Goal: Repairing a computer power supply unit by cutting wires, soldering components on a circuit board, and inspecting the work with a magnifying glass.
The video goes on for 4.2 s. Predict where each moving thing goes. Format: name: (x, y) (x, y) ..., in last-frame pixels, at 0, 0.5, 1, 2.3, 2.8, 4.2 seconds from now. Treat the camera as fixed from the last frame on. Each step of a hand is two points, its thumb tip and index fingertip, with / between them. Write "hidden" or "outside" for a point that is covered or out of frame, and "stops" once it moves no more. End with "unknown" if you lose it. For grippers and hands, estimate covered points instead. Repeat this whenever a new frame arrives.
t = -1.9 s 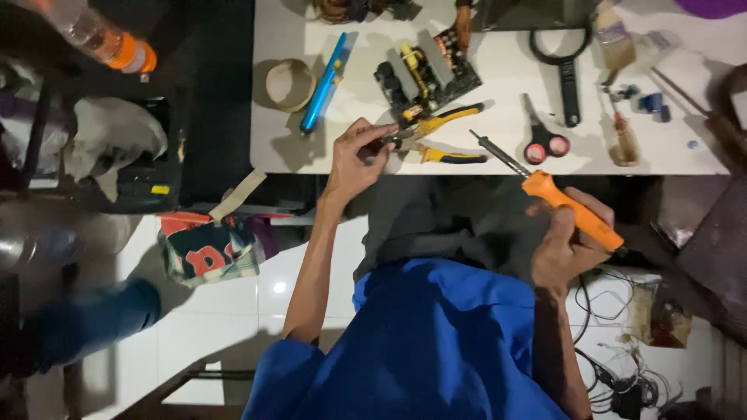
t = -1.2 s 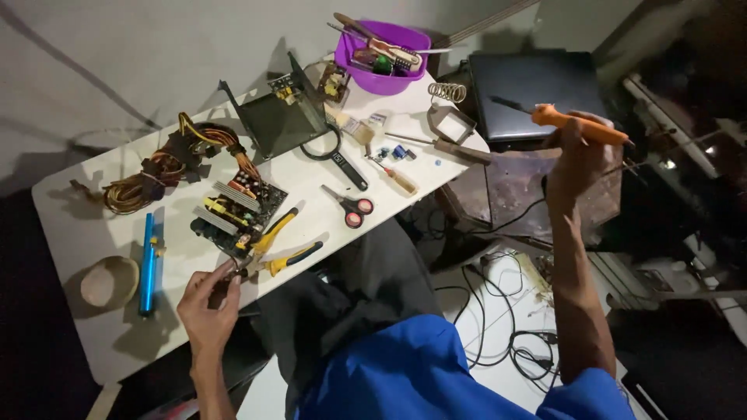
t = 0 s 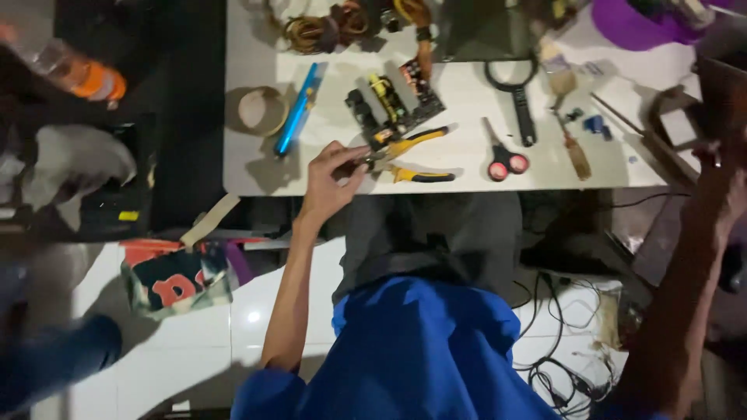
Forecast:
black magnifying glass: (516, 91) (516, 91) (516, 91) (516, 91) (516, 91) (543, 90)
left hand: (363, 164)/(367, 148) (362, 162)/(367, 147) (357, 164)/(362, 146) (360, 162)/(360, 152) (360, 165)/(359, 155) (353, 380)/(328, 388)
right hand: (710, 157)/(716, 138) (400, 155)/(401, 140) (371, 150)/(374, 142) (412, 179)/(414, 172) (423, 210)/(423, 208) (538, 108)/(559, 101)

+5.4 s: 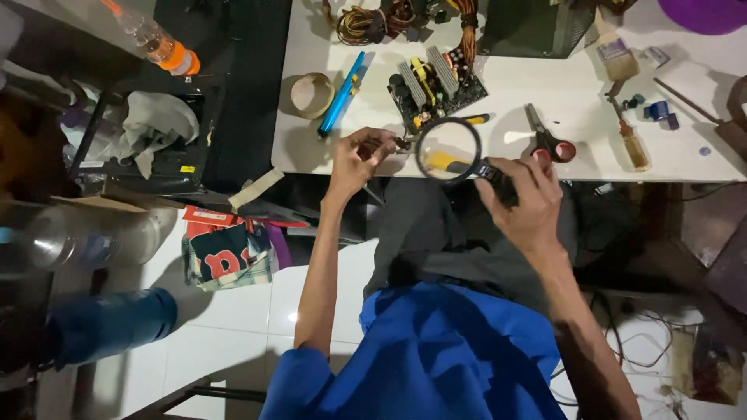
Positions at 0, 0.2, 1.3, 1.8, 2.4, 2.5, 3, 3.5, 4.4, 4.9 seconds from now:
black magnifying glass: (474, 165) (452, 177) (437, 185) (435, 189) (433, 188) (433, 189) (433, 190) (440, 188) (446, 191) (449, 137)
right hand: (478, 175)/(493, 161) (457, 188)/(467, 170) (439, 199)/(446, 178) (437, 197)/(447, 178) (438, 195)/(444, 174) (438, 196)/(444, 175) (436, 197)/(445, 176) (444, 195)/(452, 176) (450, 198)/(458, 178) (443, 158)/(452, 179)

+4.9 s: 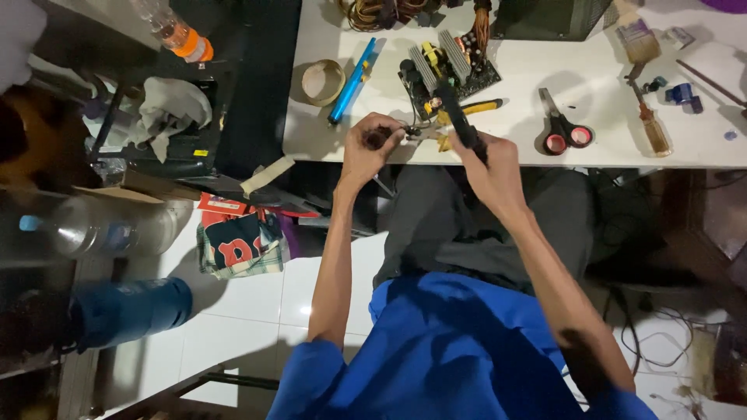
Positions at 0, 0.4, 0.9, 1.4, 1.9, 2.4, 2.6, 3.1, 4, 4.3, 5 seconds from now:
black magnifying glass: (460, 120) (439, 97) (432, 95) (425, 102) (427, 102) (436, 98) (453, 100) (481, 112) (495, 112) stops
small black wired switch: (411, 132) (410, 131) (409, 129) (410, 131) (410, 130) (411, 129) (409, 128) (386, 122) (388, 122) (387, 121) (376, 113)
left hand: (403, 132)/(403, 128) (401, 131)/(399, 131) (401, 130)/(399, 128) (401, 129)/(399, 130) (397, 128)/(400, 128) (401, 127)/(400, 122) (400, 126)/(402, 122) (378, 117)/(382, 113) (386, 121)/(386, 113) (386, 120)/(385, 110) (375, 116)/(375, 107)
right hand: (454, 142)/(463, 164) (426, 115)/(435, 135) (416, 111)/(426, 113) (416, 115)/(425, 128) (420, 116)/(425, 126) (424, 114)/(434, 128) (437, 116)/(456, 135) (464, 132)/(473, 143) (471, 121)/(474, 131) stops

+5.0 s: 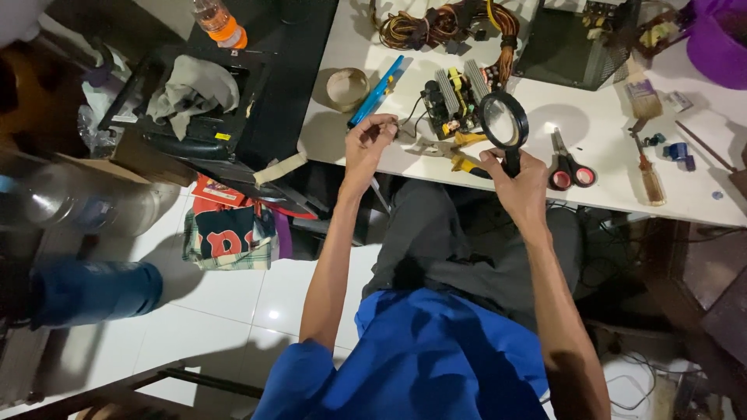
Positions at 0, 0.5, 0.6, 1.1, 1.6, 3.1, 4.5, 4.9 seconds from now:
black magnifying glass: (509, 144) (509, 142) (510, 143) (512, 142) (516, 140) (669, 134) (667, 116) (667, 116)
yellow-handled pliers: (461, 152) (461, 152) (461, 152) (461, 152) (461, 152) (461, 152) (470, 149) (444, 139)
power supply circuit board with cables: (466, 100) (466, 100) (466, 100) (466, 100) (466, 100) (474, 97) (446, 76) (446, 76)
small black wired switch: (396, 126) (394, 121) (393, 120) (377, 102) stops
left hand: (396, 128)/(397, 120) (387, 127)/(392, 114) (383, 124)/(389, 112) (392, 111)/(395, 98) (438, 87)/(437, 84) (457, 118)/(450, 62) (501, 180)/(500, 168) (460, 166)/(458, 158)
right hand: (487, 151)/(489, 160) (485, 153)/(490, 160) (485, 153)/(489, 160) (488, 154)/(490, 159) (487, 152)/(489, 157) (647, 159)/(672, 147) (591, 125)/(616, 108) (605, 59)/(612, 68)

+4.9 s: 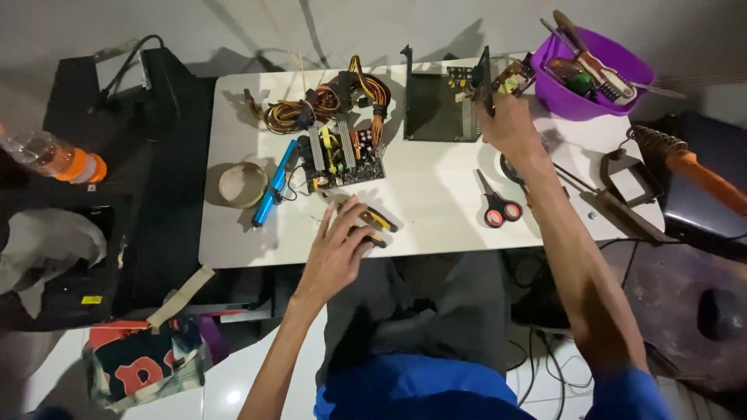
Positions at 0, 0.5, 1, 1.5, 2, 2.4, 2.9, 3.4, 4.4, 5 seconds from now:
yellow-handled pliers: (356, 216) (335, 209) (335, 208) (335, 208) (335, 208) (335, 208) (335, 208) (335, 208) (331, 213) (327, 212)
black metal power supply case: (446, 102) (453, 109) (439, 213) (437, 218) (437, 215) (439, 210) (441, 210) (441, 210) (434, 211) (435, 199)
black and red scissors: (495, 202) (495, 202) (495, 202) (495, 202) (493, 172) stops
left hand: (378, 241)/(375, 233) (350, 238)/(353, 221) (365, 255)/(372, 240) (407, 281)/(407, 262) (416, 271)/(420, 268) (428, 264)/(429, 256) (406, 233)/(399, 225) (390, 200)/(377, 181) (380, 252)/(390, 239) (362, 249)/(359, 241)
right hand: (477, 109)/(485, 114) (510, 102)/(503, 96) (471, 174)/(461, 168) (479, 185)/(482, 163) (488, 201)/(489, 190) (489, 230)/(497, 203) (557, 220)/(568, 196) (669, 192)/(685, 178) (487, 236)/(500, 214) (483, 232)/(502, 213)

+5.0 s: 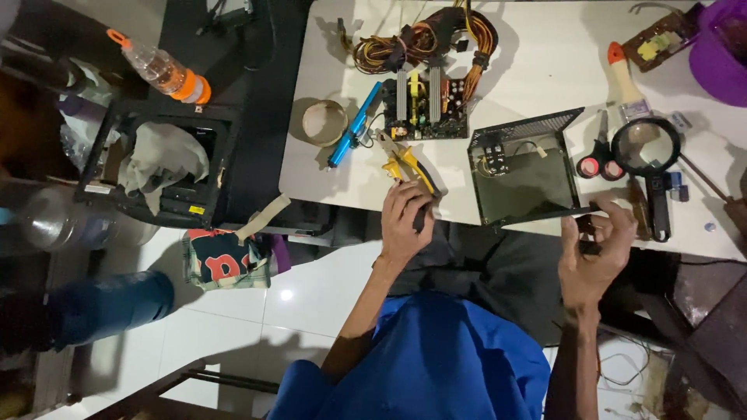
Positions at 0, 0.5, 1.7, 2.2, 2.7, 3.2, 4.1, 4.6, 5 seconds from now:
right hand: (571, 219)/(602, 203) (571, 217)/(599, 204) (569, 220)/(596, 204) (575, 217)/(601, 204) (575, 215)/(606, 201) (570, 214)/(601, 203) (496, 219)/(514, 225) (494, 223)/(509, 230) (498, 224)/(506, 230)

